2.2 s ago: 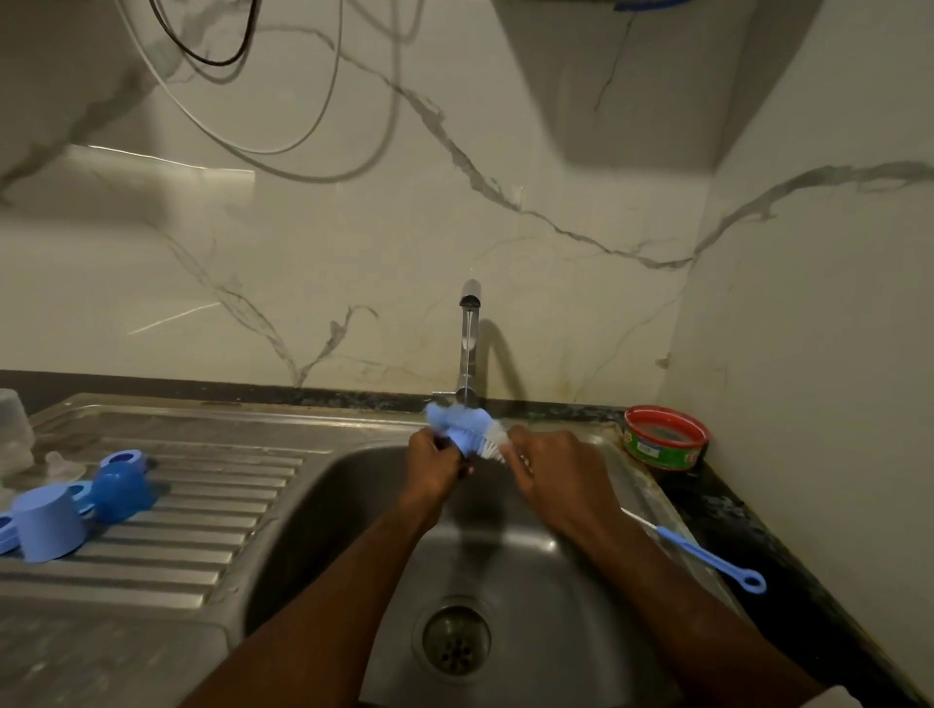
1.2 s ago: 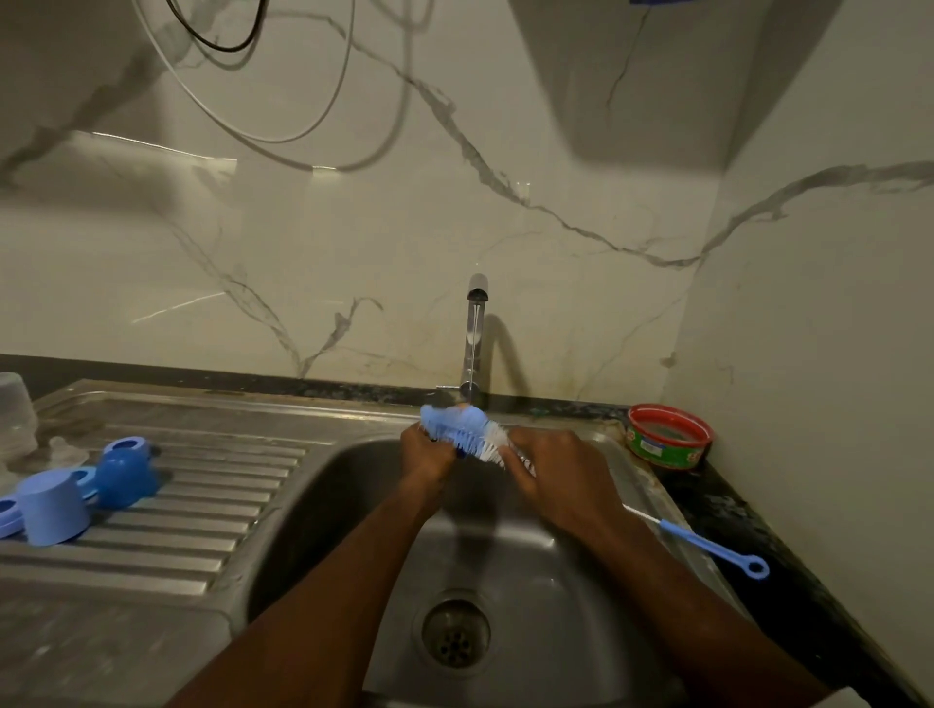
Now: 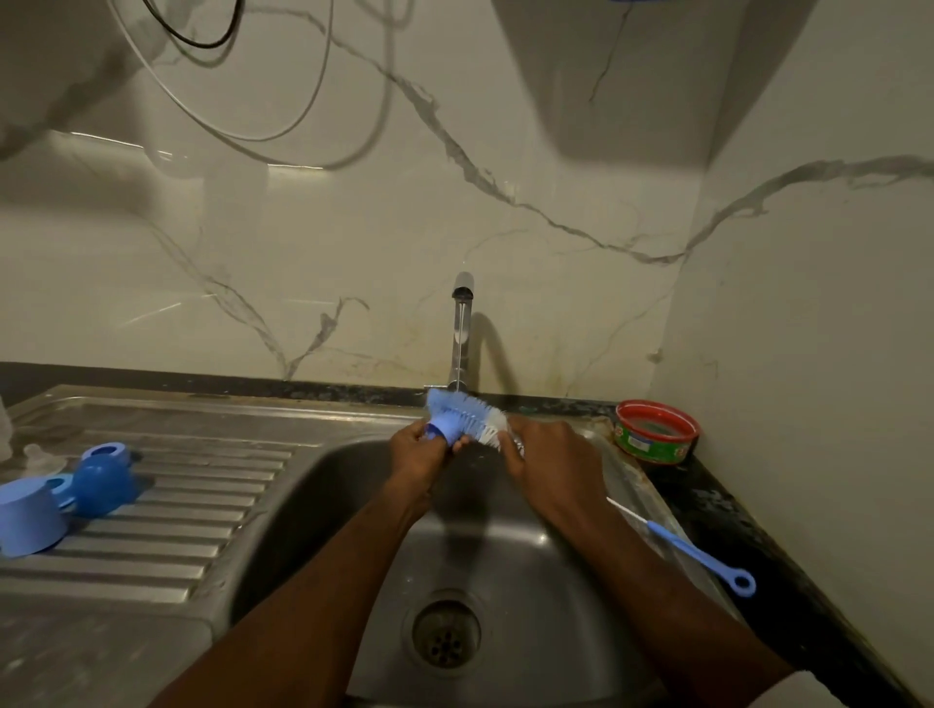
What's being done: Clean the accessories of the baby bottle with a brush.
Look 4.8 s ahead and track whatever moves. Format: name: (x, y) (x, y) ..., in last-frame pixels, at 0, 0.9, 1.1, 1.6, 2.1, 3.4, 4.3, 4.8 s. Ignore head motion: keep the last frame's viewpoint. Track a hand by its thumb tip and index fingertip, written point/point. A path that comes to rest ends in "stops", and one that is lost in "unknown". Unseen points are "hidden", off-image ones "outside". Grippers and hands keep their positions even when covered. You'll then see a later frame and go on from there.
small light blue bottle cap: (447, 426) (455, 418) (462, 430) (462, 423) (462, 429) (458, 442) (457, 429) (481, 435)
blue and white bottle brush: (584, 486) (585, 493) (598, 489) (586, 492) (604, 491) (600, 483) (626, 499) (616, 500)
left hand: (460, 424)/(453, 422) (464, 423)/(458, 425) (473, 426)/(460, 417) (450, 438)/(444, 435) (476, 432)/(467, 420) (472, 437)/(460, 417) (466, 431)/(455, 416) (493, 416)/(500, 417)
right hand: (501, 428)/(507, 416) (496, 443)/(501, 431) (515, 429)/(522, 419) (496, 446)/(503, 436) (519, 427)/(528, 421) (508, 438)/(517, 431) (539, 425)/(552, 421) (533, 425)/(545, 417)

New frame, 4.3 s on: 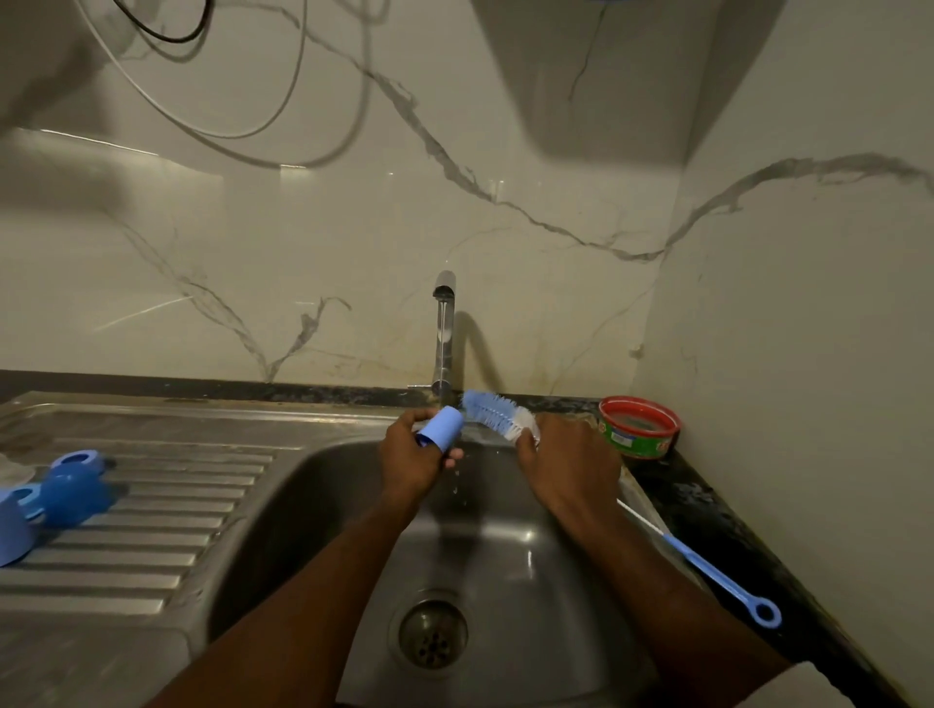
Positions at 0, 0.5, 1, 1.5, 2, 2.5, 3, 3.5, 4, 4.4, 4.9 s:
small light blue bottle cap: (441, 429) (465, 435) (461, 426) (444, 412) (444, 442) (443, 449) (441, 461) (434, 491) (444, 465) (464, 477) (470, 446)
blue and white bottle brush: (609, 495) (599, 496) (604, 501) (571, 503) (629, 496) (635, 508) (627, 505) (647, 486) (609, 470) (621, 479) (627, 481)
left hand: (450, 430)/(439, 416) (476, 415)/(483, 416) (472, 436)/(452, 408) (442, 410)/(455, 413) (461, 451)/(446, 421) (454, 455)/(435, 426) (449, 465)/(440, 432) (434, 486)/(437, 463) (467, 480)/(456, 435) (469, 506)/(472, 462) (484, 481)/(479, 434)
right hand: (522, 423)/(535, 419) (516, 423)/(528, 415) (520, 428)/(533, 424) (489, 428)/(501, 422) (542, 433)/(553, 426) (544, 438)/(552, 432) (537, 442)/(546, 437) (530, 448)/(542, 439) (489, 466)/(496, 460) (509, 463)/(520, 447) (512, 447)/(520, 434)

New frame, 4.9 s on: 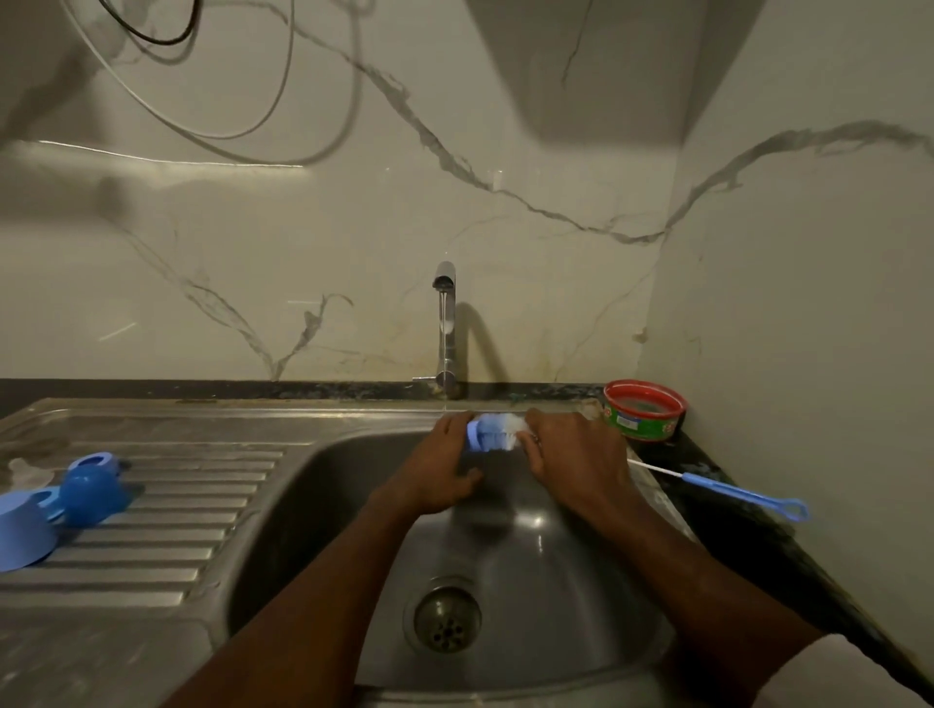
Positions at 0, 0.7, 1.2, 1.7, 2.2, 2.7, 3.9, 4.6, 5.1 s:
small light blue bottle cap: (476, 435) (454, 456) (462, 463) (437, 443) (441, 432) (458, 438) (467, 457) (467, 451) (445, 442)
blue and white bottle brush: (633, 463) (619, 481) (631, 472) (609, 478) (611, 484) (623, 482) (633, 463) (637, 478) (626, 479)
left hand: (492, 468)/(485, 423) (472, 468)/(456, 432) (472, 477)/(471, 443) (452, 453)/(443, 421) (458, 449)/(450, 420) (467, 454)/(468, 420) (480, 480)/(480, 438) (475, 465)/(474, 433) (453, 457)/(451, 426)
right hand: (518, 433)/(525, 421) (500, 456)/(506, 446) (512, 455)/(511, 431) (505, 446)/(508, 420) (510, 443)/(514, 420) (508, 445)/(515, 424) (516, 436)/(524, 435) (517, 443)/(524, 420) (509, 442)/(516, 422)

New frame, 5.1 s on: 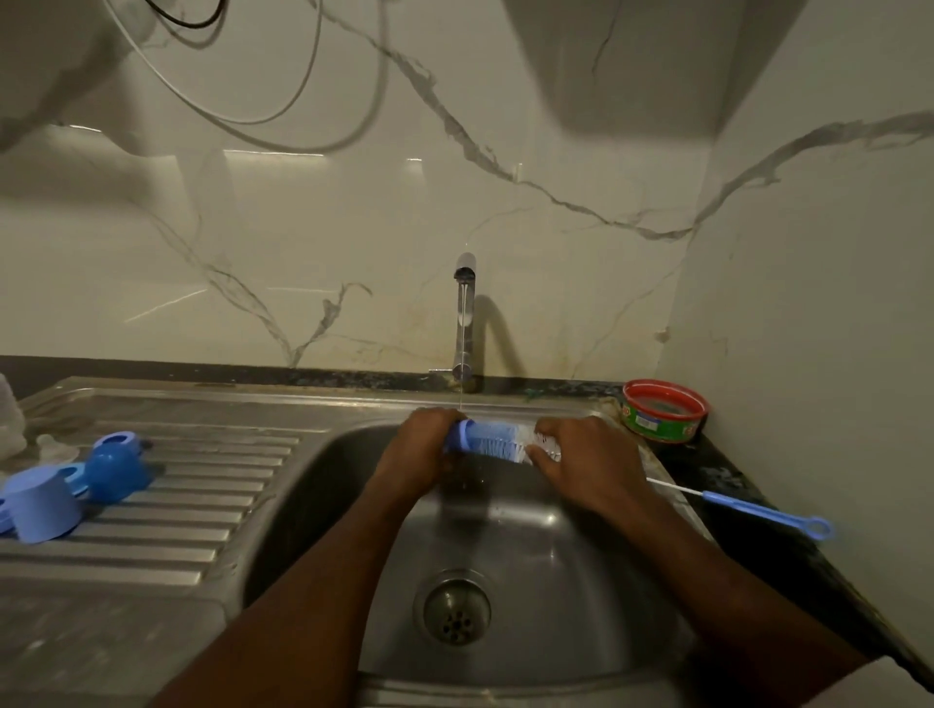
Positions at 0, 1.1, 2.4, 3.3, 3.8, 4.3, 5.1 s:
small light blue bottle cap: (460, 435) (465, 441) (460, 432) (460, 418) (465, 418) (461, 491) (454, 467)
blue and white bottle brush: (645, 480) (647, 487) (643, 504) stops
left hand: (467, 450)/(467, 420) (476, 455)/(475, 426) (472, 448)/(457, 424) (469, 442)/(453, 416) (470, 435)/(458, 399) (461, 478)/(470, 458) (463, 466)/(452, 446)
right hand: (526, 438)/(533, 418) (527, 448)/(531, 428) (545, 530)/(543, 507) (546, 530)/(550, 522) (534, 533)/(543, 520) (534, 536)/(546, 527) (535, 537)/(546, 527)

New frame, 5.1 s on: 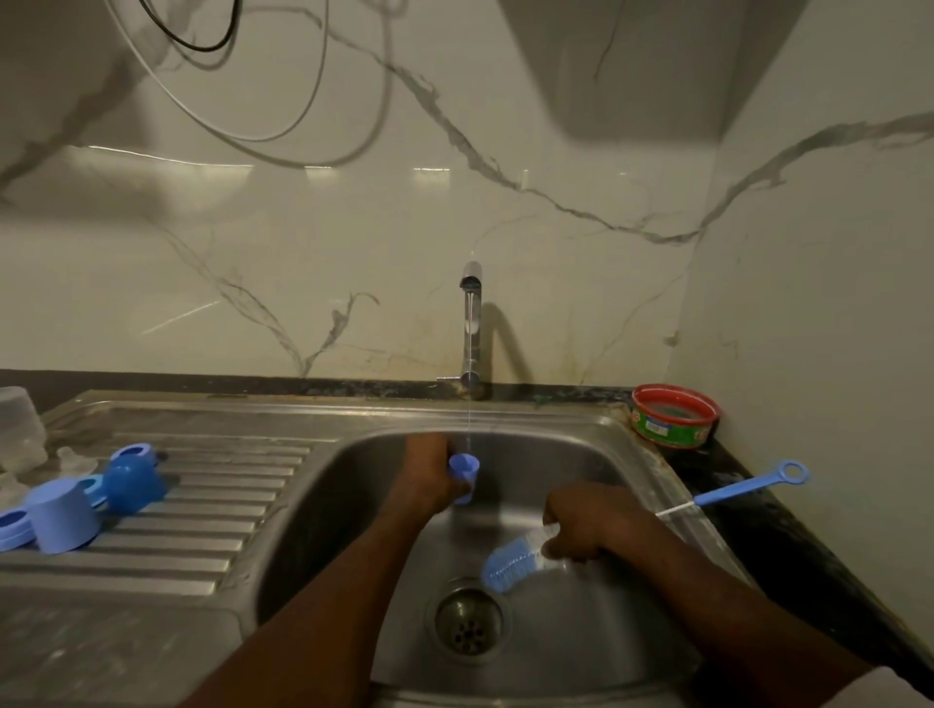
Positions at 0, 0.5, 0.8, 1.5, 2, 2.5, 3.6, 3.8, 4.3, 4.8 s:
small light blue bottle cap: (463, 474) (466, 464) (468, 436) (480, 465) (474, 507) (478, 440) (475, 489) (470, 489) (477, 483) (450, 466)
blue and white bottle brush: (651, 517) (649, 516) (651, 515) (650, 516) (650, 515) (649, 517) (665, 509) (676, 503) (672, 521) (657, 521)
left hand: (472, 474)/(461, 454) (475, 461)/(457, 436) (477, 451)/(460, 426) (486, 478)/(487, 437) (468, 501)/(487, 479) (486, 454)/(471, 432) (481, 500)/(476, 468) (473, 514)/(466, 486) (496, 491)/(473, 492) (468, 464)/(456, 485)
right hand: (545, 545)/(557, 535) (545, 547)/(556, 537) (546, 545)/(561, 541) (543, 544)/(552, 532) (544, 544)/(554, 536) (543, 547)/(550, 532) (547, 532)/(556, 509) (555, 527)/(565, 502) (545, 512)/(557, 498) (550, 482)/(563, 483)

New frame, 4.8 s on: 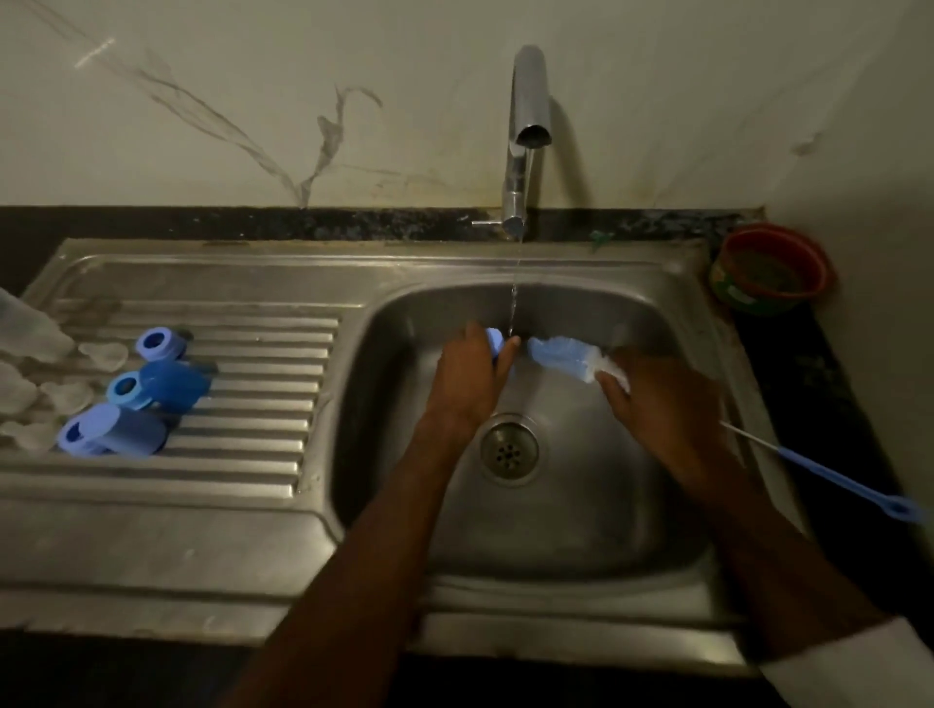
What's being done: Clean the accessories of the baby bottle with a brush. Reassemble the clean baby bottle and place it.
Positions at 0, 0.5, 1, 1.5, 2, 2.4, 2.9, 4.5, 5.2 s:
small light blue bottle cap: (495, 343) (508, 281) (490, 276) (468, 270) (423, 325) (448, 344) (499, 350) (445, 281) (212, 346)
blue and white bottle brush: (715, 420) (815, 434) (851, 415) (900, 439) (704, 418) (786, 406) outside outside hidden
chrome tap lever: (486, 223) (486, 223) (493, 206) (492, 195) stops
left hand: (514, 343)/(501, 361) (510, 244)/(520, 249) (499, 243)/(509, 193) (483, 298)/(475, 230) (451, 320)/(448, 277) (464, 349)/(462, 308) (522, 374)/(505, 332) (464, 294)/(440, 244) (39, 375)/(66, 369)
right hand: (605, 370)/(617, 359) (604, 360)/(618, 349) (626, 345)/(633, 344) (615, 326)/(647, 303) (711, 373)/(703, 400) (658, 397)/(662, 401) (802, 421)/(806, 389) (447, 312)/(455, 257) (209, 367)/(223, 337)

